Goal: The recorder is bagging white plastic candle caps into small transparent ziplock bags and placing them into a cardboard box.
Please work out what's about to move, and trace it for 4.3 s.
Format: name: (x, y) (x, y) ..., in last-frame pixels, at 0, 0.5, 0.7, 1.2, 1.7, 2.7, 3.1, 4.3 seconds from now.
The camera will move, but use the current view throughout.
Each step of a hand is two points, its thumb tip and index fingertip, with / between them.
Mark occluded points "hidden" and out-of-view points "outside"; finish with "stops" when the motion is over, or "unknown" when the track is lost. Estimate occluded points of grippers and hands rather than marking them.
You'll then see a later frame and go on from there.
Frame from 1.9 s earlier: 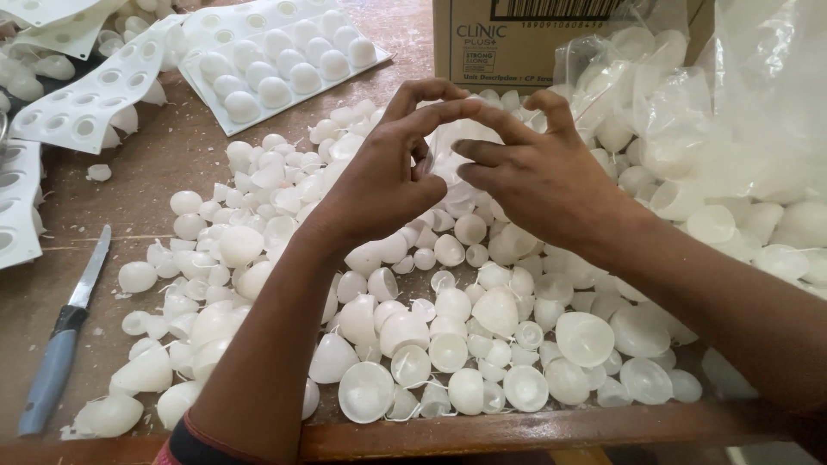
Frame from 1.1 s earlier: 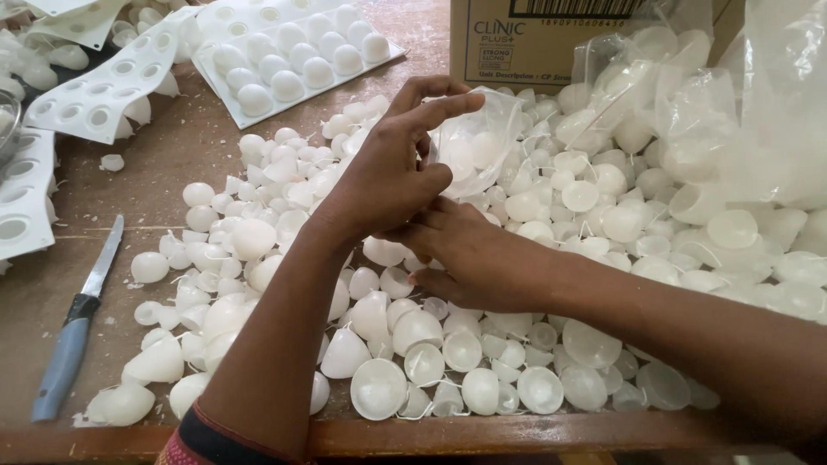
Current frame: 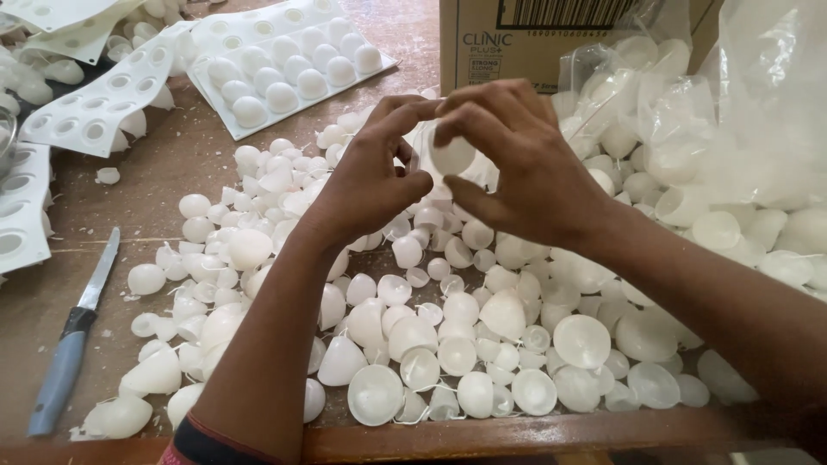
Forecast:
small clear ziplock bag of white caps: (442, 161) (461, 147) (483, 228) (492, 247) (481, 179) (466, 203) stops
left hand: (427, 180)/(451, 108) (395, 132)/(422, 91) (349, 89)/(373, 60) (441, 205)/(436, 204) (451, 156)/(454, 166) (436, 145)/(435, 133) (436, 144)/(432, 117) (439, 143)/(429, 115)
right hand: (447, 191)/(444, 145) (518, 145)/(530, 129) (522, 131)/(525, 128) (498, 143)/(497, 144) (522, 105)/(525, 106) (483, 126)/(469, 142) (483, 121)/(468, 135) (472, 133)/(466, 143)

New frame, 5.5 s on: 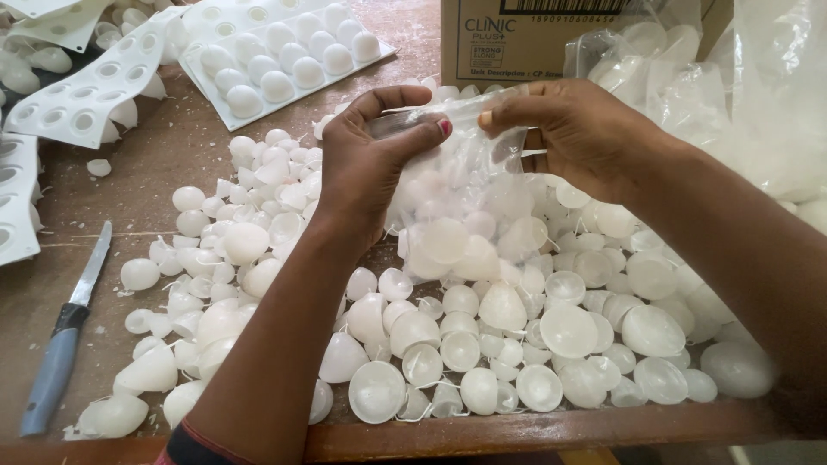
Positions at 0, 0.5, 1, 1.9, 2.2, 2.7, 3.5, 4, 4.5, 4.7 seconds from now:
small clear ziplock bag of white caps: (463, 196) (465, 198) (468, 204) (473, 200) (473, 200) (472, 200) (479, 196) (479, 194) (480, 186) (480, 183)
left hand: (444, 127)/(426, 95) (471, 116)/(460, 112) (472, 133)/(461, 137) (486, 117)/(476, 127) (479, 117)/(472, 123) (488, 114)/(480, 118) (475, 117)/(469, 124) (464, 116)/(456, 130) (452, 112)/(446, 126) (447, 111)/(440, 128)
right hand: (485, 114)/(484, 120) (491, 119)/(494, 126) (516, 109)/(513, 120) (506, 111)/(508, 125) (513, 107)/(517, 112) (511, 105)/(511, 114) (506, 105)/(506, 113) (504, 107)/(506, 118) (509, 102)/(515, 114) (512, 98)/(518, 110)

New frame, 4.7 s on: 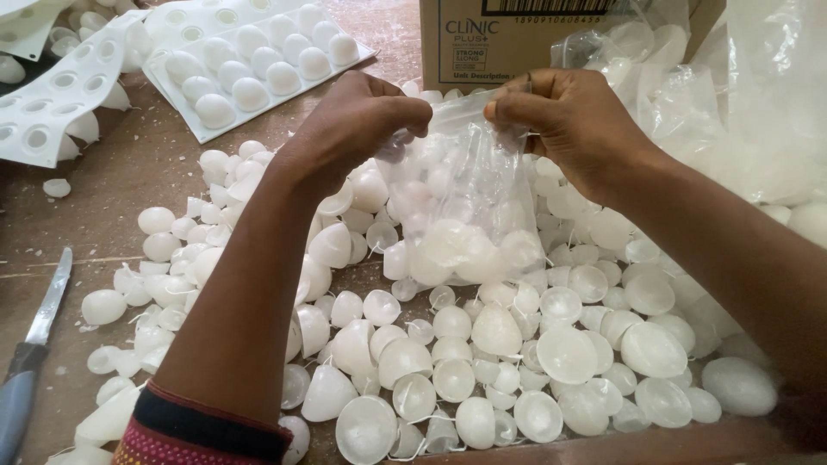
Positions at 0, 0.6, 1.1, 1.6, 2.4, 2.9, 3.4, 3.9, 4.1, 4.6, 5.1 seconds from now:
small clear ziplock bag of white caps: (463, 194) (463, 185) (462, 182) (463, 179) (477, 151) (454, 139) (440, 122) (439, 179) (414, 300) outside outside
left hand: (424, 119)/(418, 136) (406, 118)/(401, 131) (394, 119)/(389, 128) (385, 112)/(380, 121) (440, 159)/(434, 148) (421, 137)/(427, 121) (383, 133)/(409, 129) (415, 155)/(413, 145) (391, 315)/(379, 255) outside outside
right hand: (492, 104)/(499, 116) (497, 96)/(504, 110) (501, 96)/(511, 111) (500, 92)/(507, 104) (505, 111)/(498, 99) (490, 156)/(476, 111) (509, 103)/(461, 79) (469, 138)/(452, 132) (430, 230)/(416, 216) outside outside

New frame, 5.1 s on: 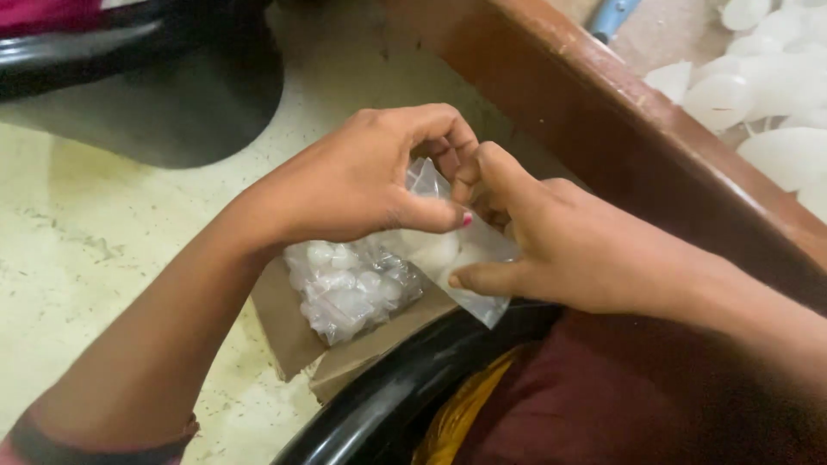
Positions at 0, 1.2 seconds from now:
small clear ziplock bag of white caps: (446, 248) (434, 234)
left hand: (465, 225)/(462, 175) (443, 230)/(411, 219)
right hand: (461, 281)/(473, 192) (454, 203)/(465, 175)

